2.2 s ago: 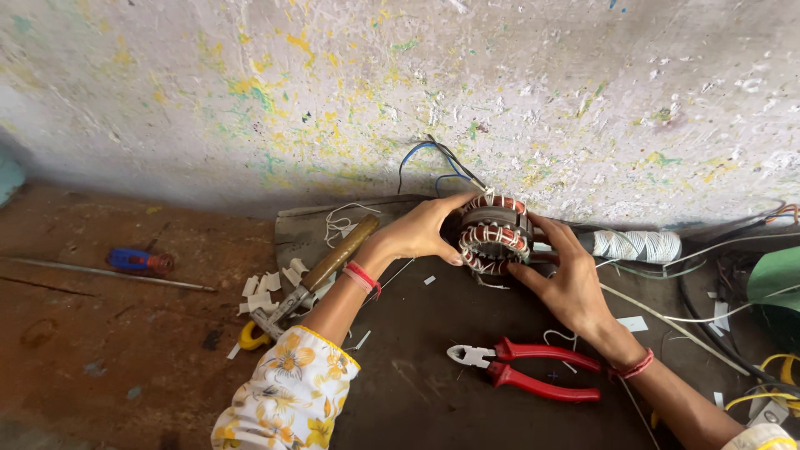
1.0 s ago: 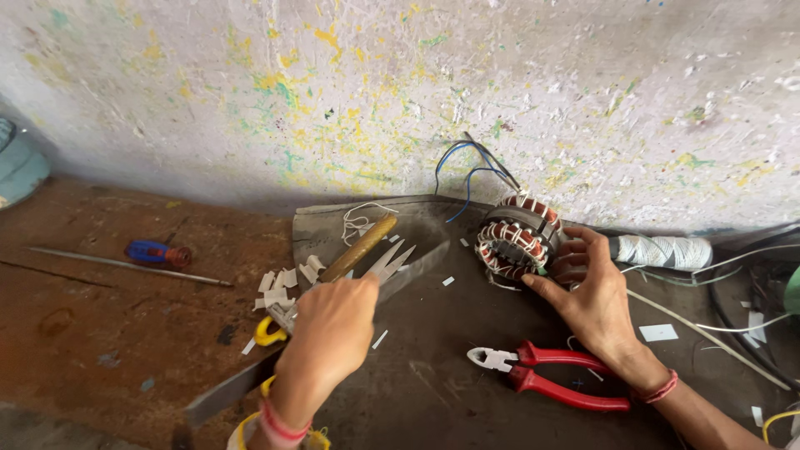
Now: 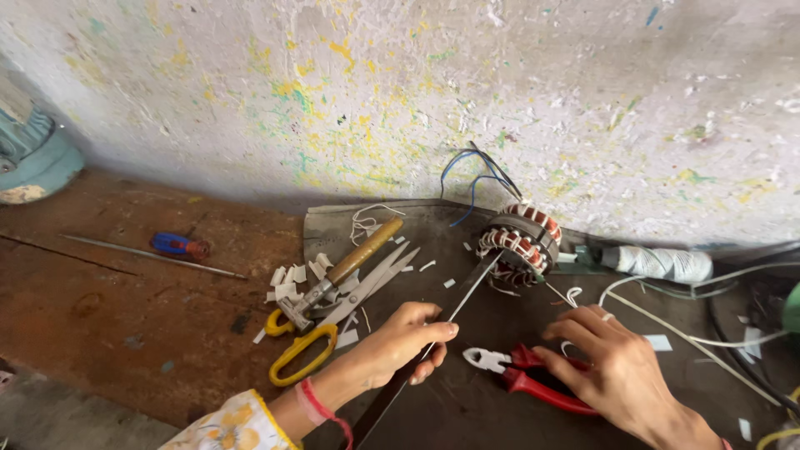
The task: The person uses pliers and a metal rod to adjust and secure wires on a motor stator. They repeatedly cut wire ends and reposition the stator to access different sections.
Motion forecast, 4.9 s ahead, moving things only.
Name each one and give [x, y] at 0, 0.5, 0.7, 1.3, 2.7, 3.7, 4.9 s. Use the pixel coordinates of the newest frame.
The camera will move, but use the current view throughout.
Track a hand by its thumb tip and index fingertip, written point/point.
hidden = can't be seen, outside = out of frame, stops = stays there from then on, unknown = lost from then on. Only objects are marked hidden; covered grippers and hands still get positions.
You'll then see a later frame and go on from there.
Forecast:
red-handled pliers: [531, 373] [526, 367] [525, 367] [524, 361] [516, 337] [515, 336] [527, 343]
long flat metal bar: [429, 347] [450, 319] [445, 319] [448, 316] [454, 322] [455, 321] [423, 354]
left hand: [452, 326]/[442, 338] [462, 311]/[445, 328] [444, 319]/[441, 315] [433, 348]/[446, 291] [438, 359]/[445, 305] [440, 355]/[446, 306] [426, 360]/[431, 337]
right hand: [543, 354]/[548, 331] [520, 395]/[505, 326] [527, 396]/[503, 321] [537, 391]/[508, 326] [519, 367]/[512, 300] [516, 365]/[514, 301] [529, 257]/[553, 191]

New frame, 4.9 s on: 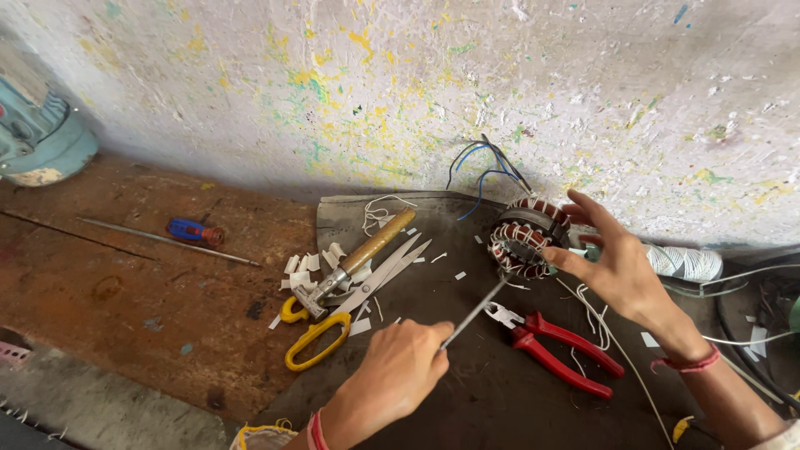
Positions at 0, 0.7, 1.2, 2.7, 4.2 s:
copper-wound motor stator with lead wires: [529, 239] [556, 253] [539, 239] [535, 223] [534, 224]
long flat metal bar: [440, 347] [467, 338] [462, 320] [458, 311] [464, 302]
left hand: [443, 353]/[448, 331] [472, 341]/[472, 325] [468, 319]/[470, 305] [463, 313]/[465, 292] [463, 306]/[467, 276]
right hand: [548, 256]/[574, 191] [571, 287]/[602, 210] [545, 264]/[580, 215] [544, 258]/[576, 192] [549, 367]/[543, 306]

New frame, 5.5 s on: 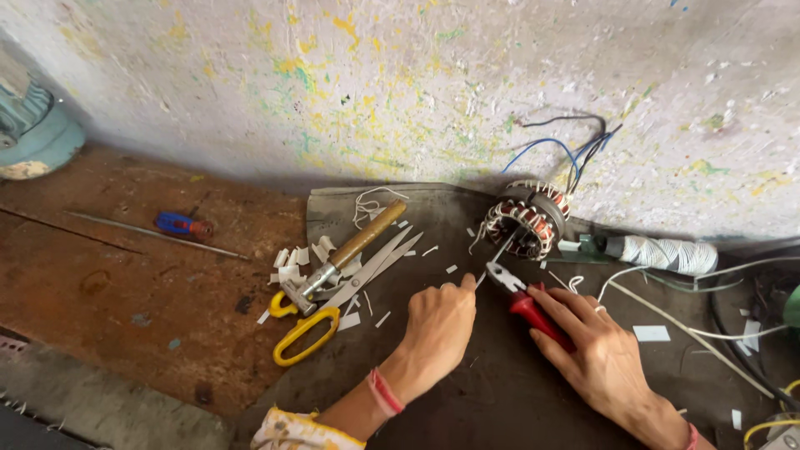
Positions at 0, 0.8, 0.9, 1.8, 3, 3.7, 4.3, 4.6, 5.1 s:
long flat metal bar: [468, 297] [464, 313] [464, 313] [466, 316] [467, 312] [465, 305] [462, 300] [456, 307] [456, 303]
left hand: [459, 313]/[465, 282] [464, 319]/[462, 293] [464, 319]/[462, 292] [471, 320]/[470, 300] [475, 312]/[473, 297] [468, 306]/[461, 311] [467, 302]/[457, 310] [466, 303]/[463, 295] [459, 303]/[453, 317]
right hand: [538, 339]/[536, 291] [533, 343]/[533, 295] [534, 343]/[534, 294] [535, 343]/[537, 294] [546, 329]/[550, 283] [546, 332]/[555, 280] [543, 332]/[546, 284] [542, 342]/[543, 291] [544, 348]/[542, 294]

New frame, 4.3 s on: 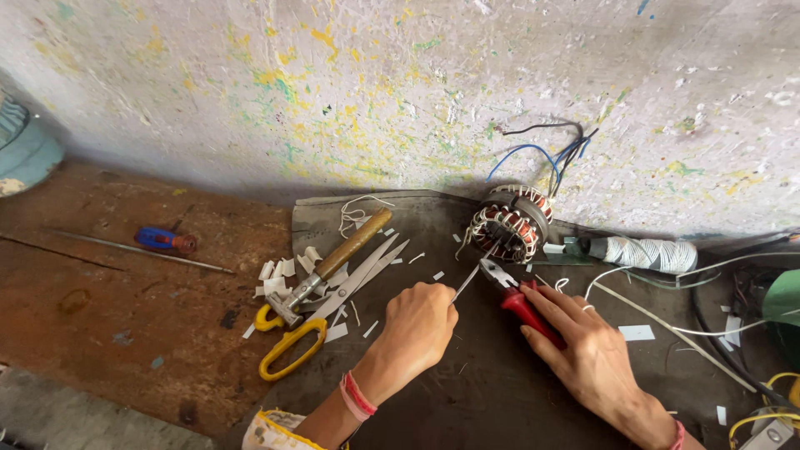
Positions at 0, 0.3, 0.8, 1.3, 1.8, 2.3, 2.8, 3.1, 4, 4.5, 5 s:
red-handled pliers: [525, 306] [523, 314] [524, 323] [525, 329] [525, 326] [525, 326] [525, 326] [525, 326] [518, 322] [545, 329] [544, 304]
long flat metal bar: [448, 306] [442, 313] [441, 310] [444, 317] [444, 311] [440, 310] [438, 310] [442, 312] [454, 303] [462, 298] [473, 307]
left hand: [452, 308]/[443, 316] [451, 309]/[448, 301] [444, 309]/[439, 323] [455, 312]/[453, 309] [455, 305]/[449, 317] [455, 306]/[449, 302] [453, 304]/[443, 308] [454, 306]/[443, 309] [458, 302]/[447, 312] [452, 325]/[453, 319] [467, 332]/[466, 325]
right hand: [528, 336]/[530, 289] [527, 346]/[527, 295] [530, 352]/[526, 298] [545, 312]/[548, 275] [531, 268]/[570, 220] [520, 249]/[545, 220] [520, 260]/[545, 220] [522, 252]/[541, 216] [522, 350]/[530, 294] [551, 354]/[545, 300] [556, 327]/[554, 281]

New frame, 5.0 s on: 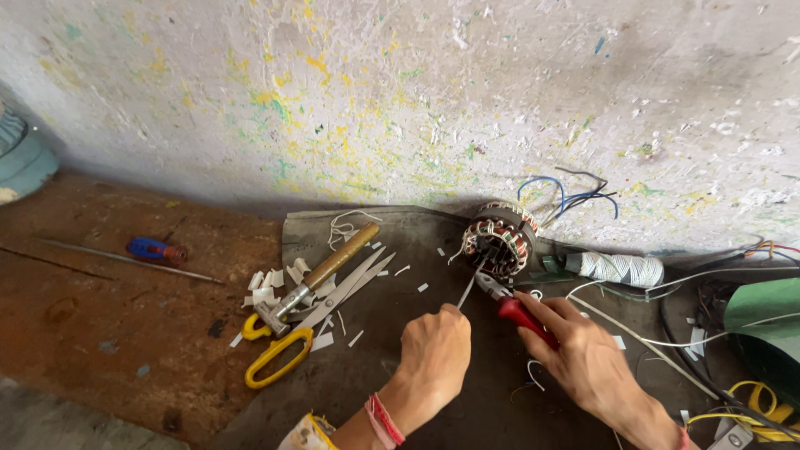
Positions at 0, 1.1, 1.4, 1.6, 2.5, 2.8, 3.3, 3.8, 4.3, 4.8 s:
red-handled pliers: [519, 312] [518, 320] [519, 316] [521, 315] [517, 322] [512, 328] [505, 336] stops
long flat metal bar: [454, 316] [451, 302] [456, 308] [459, 311] [465, 313] [428, 328] [379, 275] [375, 295] [369, 304] [367, 305]
left hand: [448, 340]/[447, 333] [442, 329]/[445, 323] [450, 333]/[449, 326] [456, 327]/[453, 326] [463, 323]/[451, 322] [415, 346]/[416, 344] [368, 298]/[374, 289] [431, 317]/[423, 288] [346, 339]/[360, 292] [350, 325]/[364, 293]
right hand: [530, 334]/[528, 291] [523, 345]/[521, 300] [523, 341]/[523, 295] [526, 339]/[528, 294] [523, 341]/[526, 297] [517, 352]/[521, 306] [509, 360]/[507, 314] [514, 261]/[541, 224] [497, 261]/[531, 220] [495, 271]/[521, 226]

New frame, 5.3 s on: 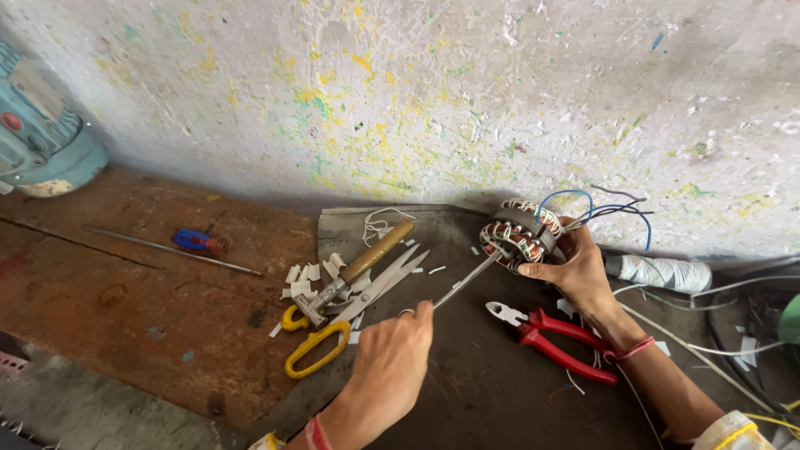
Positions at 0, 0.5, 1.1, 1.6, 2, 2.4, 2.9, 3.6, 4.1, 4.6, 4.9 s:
copper-wound motor stator with lead wires: [522, 238] [534, 239] stops
long flat metal bar: [425, 316] [455, 307] [461, 309] [457, 306] [452, 309] [451, 309] [450, 310] [453, 301] stops
left hand: [413, 333]/[418, 315] [452, 326]/[458, 286] [457, 327]/[460, 291] [450, 327]/[453, 286] [448, 327]/[449, 289] [447, 327]/[449, 289] [446, 324]/[450, 287] [454, 312]/[455, 287] [450, 324]/[452, 285] stops
right hand: [521, 269]/[552, 217] [557, 287]/[583, 243] [551, 315]/[569, 265] [552, 258]/[566, 191] [540, 250]/[564, 191] [529, 246]/[556, 187] [531, 248]/[554, 207] [563, 284]/[571, 269] [552, 371]/[551, 300] [561, 269]/[578, 216] [540, 256]/[558, 196]

